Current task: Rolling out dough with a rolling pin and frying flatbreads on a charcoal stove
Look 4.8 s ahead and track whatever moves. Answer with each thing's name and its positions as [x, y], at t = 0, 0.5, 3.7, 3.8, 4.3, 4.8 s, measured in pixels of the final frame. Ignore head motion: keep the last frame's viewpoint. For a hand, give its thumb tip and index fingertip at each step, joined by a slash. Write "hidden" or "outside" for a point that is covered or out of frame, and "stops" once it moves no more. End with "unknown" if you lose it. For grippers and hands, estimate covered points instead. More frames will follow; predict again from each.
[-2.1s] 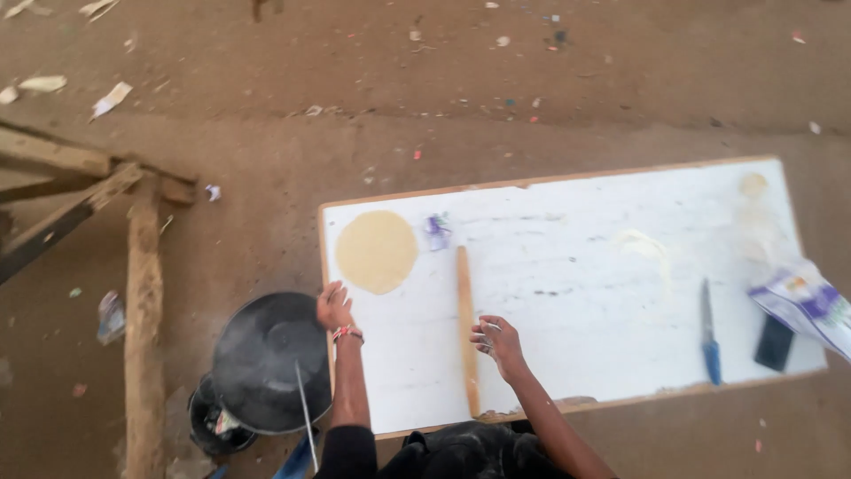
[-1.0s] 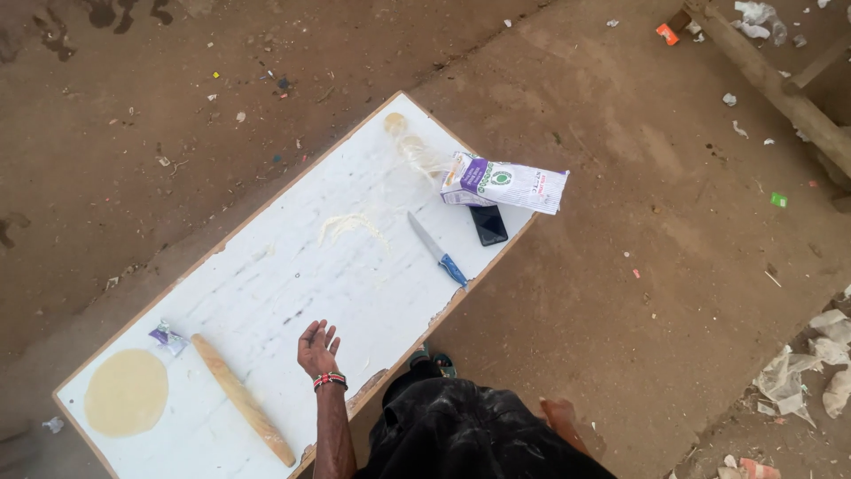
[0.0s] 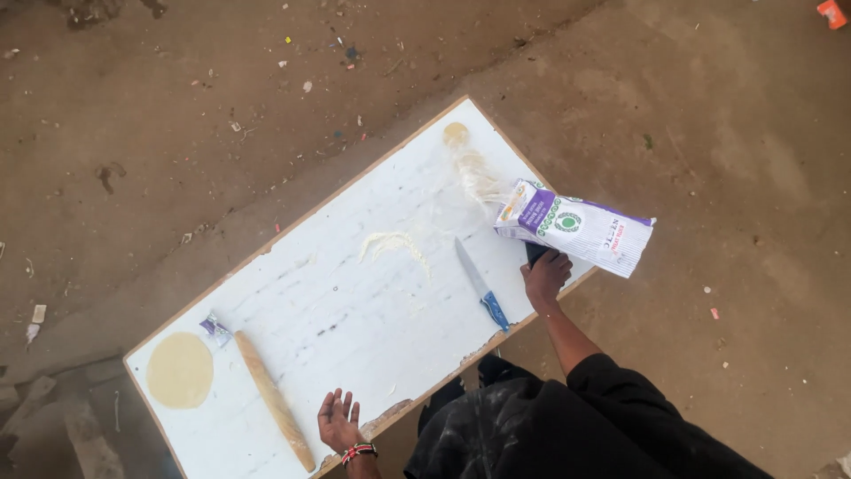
round piece of dough: [456, 134] [456, 134] [461, 90] [450, 112] [383, 248] [375, 241]
left hand: [336, 401]/[330, 396] [324, 425]/[319, 421] [352, 430]/[344, 432] [355, 434]/[348, 438] [356, 399]/[364, 422] [358, 394]/[361, 459]
right hand: [527, 264]/[555, 254] [470, 318]/[488, 291] [464, 89]/[472, 88] [451, 118]/[457, 111] [392, 254]/[391, 239] [375, 261]/[379, 235]

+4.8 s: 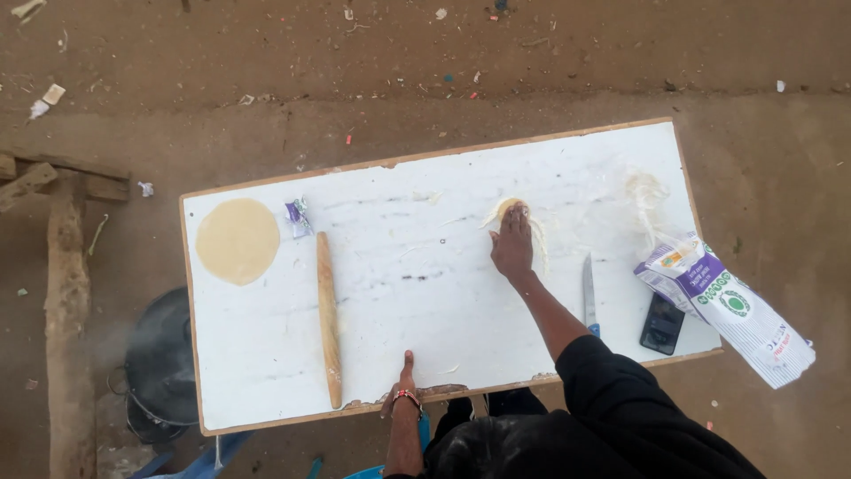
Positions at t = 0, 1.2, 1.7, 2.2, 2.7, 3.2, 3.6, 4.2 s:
round piece of dough: [512, 214] [515, 215] [492, 261] [489, 275] [498, 259] [516, 240] [472, 272] [467, 295]
left hand: [410, 353]/[379, 415] [404, 351]/[417, 396] [417, 353]/[395, 399] [419, 347]/[404, 393] [422, 348]/[396, 399] [421, 355]/[402, 390] [423, 348]/[398, 399] [349, 345]/[320, 340]
right hand: [491, 232]/[509, 208] [520, 221]/[524, 215] [465, 287]/[482, 247] [464, 310]/[477, 264] [494, 257]/[510, 250] [515, 243]/[527, 235] [468, 286]/[469, 262] [467, 303]/[482, 280]

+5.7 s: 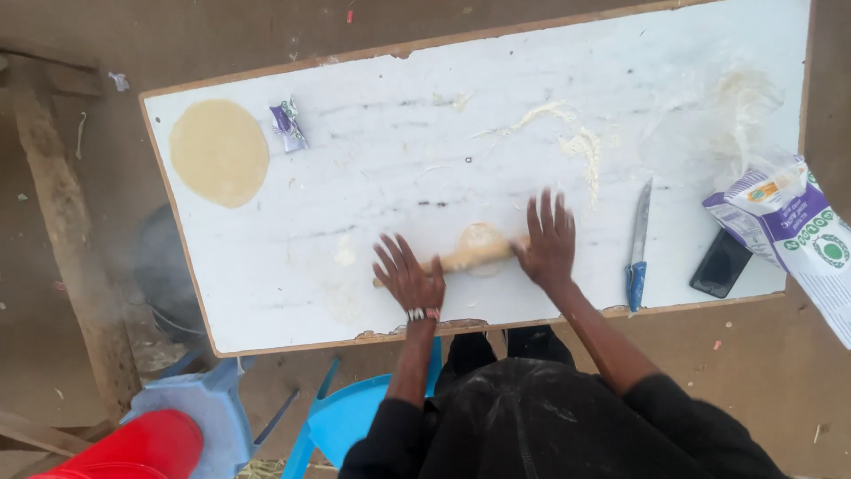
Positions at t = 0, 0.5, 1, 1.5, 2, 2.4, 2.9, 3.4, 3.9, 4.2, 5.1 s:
wooden rolling pin: [465, 259] [470, 266] [465, 261] [473, 233] [472, 228] [480, 262] [489, 281] [491, 285] [483, 265] [472, 246] [473, 279]
left hand: [439, 256]/[399, 234] [439, 263]/[400, 241] [430, 253]/[386, 237] [421, 222]/[379, 202] [419, 211]/[380, 190] [450, 261]/[420, 236] [458, 297]/[428, 271] [455, 299]/[424, 273] [437, 274]/[402, 253] [424, 236]/[394, 215] [434, 287]/[402, 263]
right hand: [505, 238]/[531, 195] [503, 239]/[530, 196] [497, 221]/[525, 181] [498, 180]/[531, 142] [493, 162]/[527, 126] [509, 221]/[535, 183] [520, 257]/[538, 221] [518, 264]/[539, 225] [507, 233]/[534, 191] [497, 195]/[530, 153] [506, 262]/[528, 222]

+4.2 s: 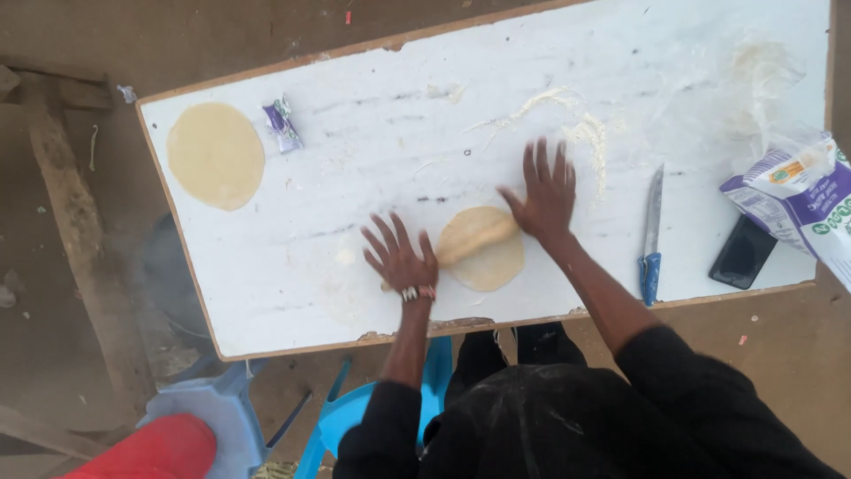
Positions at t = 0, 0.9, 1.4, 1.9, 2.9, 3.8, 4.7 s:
wooden rolling pin: [471, 242] [474, 274] [416, 273] [365, 305] [490, 283] [465, 219] [481, 287]
left hand: [423, 235]/[391, 214] [434, 286]/[401, 263] [402, 326]/[378, 329] [367, 356]/[348, 366] [466, 300]/[434, 279] [392, 212]/[358, 198] [434, 301]/[405, 278]
right hand: [496, 189]/[528, 144] [508, 258]/[529, 215] [490, 241]/[502, 210] [521, 228]/[524, 221] [523, 271]/[531, 222] [474, 145]/[505, 99] [517, 268]/[536, 225]

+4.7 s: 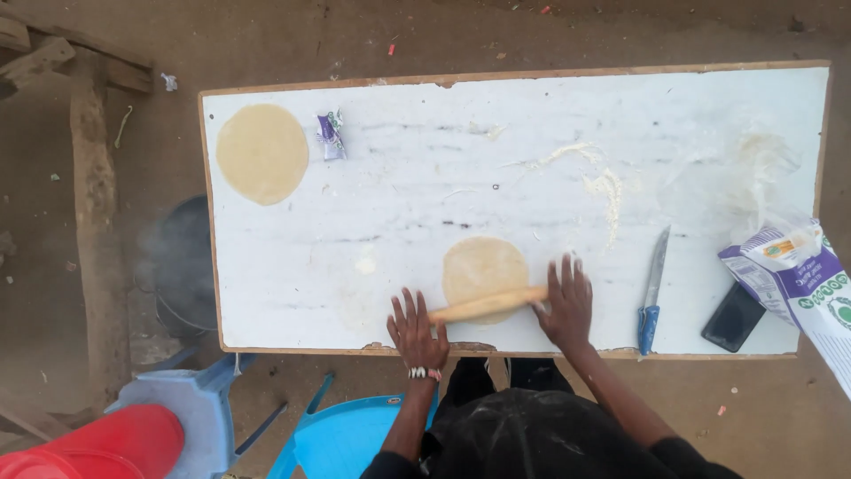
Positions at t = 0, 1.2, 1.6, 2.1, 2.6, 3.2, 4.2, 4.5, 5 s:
wooden rolling pin: [489, 305] [430, 264] [402, 250] [388, 251] [388, 251] [413, 248] [498, 295] [479, 241] [486, 253]
round piece of dough: [485, 279] [485, 279] [485, 280] [448, 330] [492, 275] stops
left hand: [442, 312]/[418, 286] [419, 304]/[398, 305] [407, 301]/[388, 296] [404, 322]/[439, 295] [457, 278]/[452, 267] [407, 288]/[392, 274] [459, 307]/[432, 284] [418, 223]/[388, 207] [434, 224]/[403, 206]
right hand: [524, 293]/[548, 255] [499, 262]/[516, 232] [497, 254]/[500, 247] [472, 349]/[469, 342] [538, 284]/[544, 280] [482, 282]/[506, 242] [521, 297]/[543, 253] [498, 197]/[532, 156] [514, 209]/[546, 171]

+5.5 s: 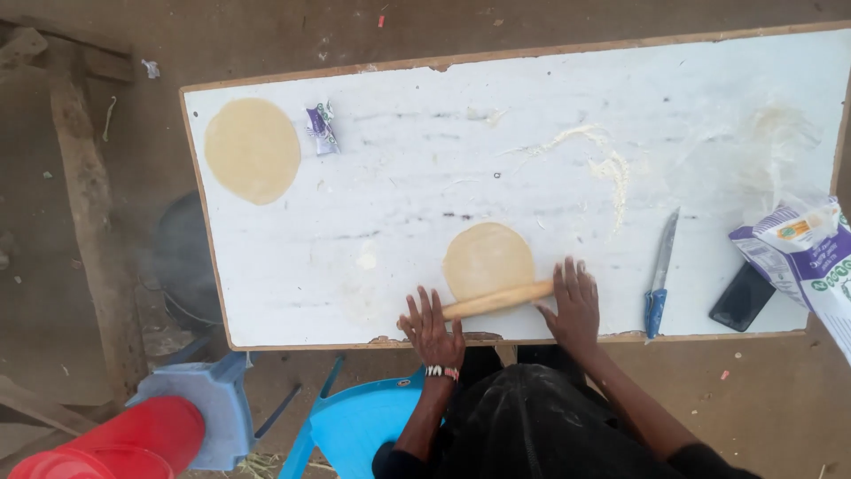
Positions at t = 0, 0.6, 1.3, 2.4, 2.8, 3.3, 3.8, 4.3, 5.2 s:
wooden rolling pin: [497, 301] [498, 302] [495, 283] [482, 285] [472, 282] [426, 251] [420, 273] [420, 273] [438, 267]
round piece of dough: [489, 267] [489, 267] [489, 267] [489, 267] [489, 267] [490, 273] [466, 319] [500, 268] [497, 274]
left hand: [458, 312]/[433, 288] [462, 320]/[437, 300] [459, 305]/[426, 294] [433, 276]/[398, 259] [448, 317]/[426, 311] [422, 297]/[396, 289] [420, 318]/[447, 297] [464, 283]/[459, 261] [437, 288]/[422, 276]
right hand: [529, 300]/[553, 262] [531, 295]/[536, 254] [515, 260]/[518, 210] [515, 257]/[535, 214] [531, 265]/[548, 237] [510, 241]/[514, 237] [472, 349]/[472, 345] [534, 281]/[539, 279] [512, 270]/[545, 227]

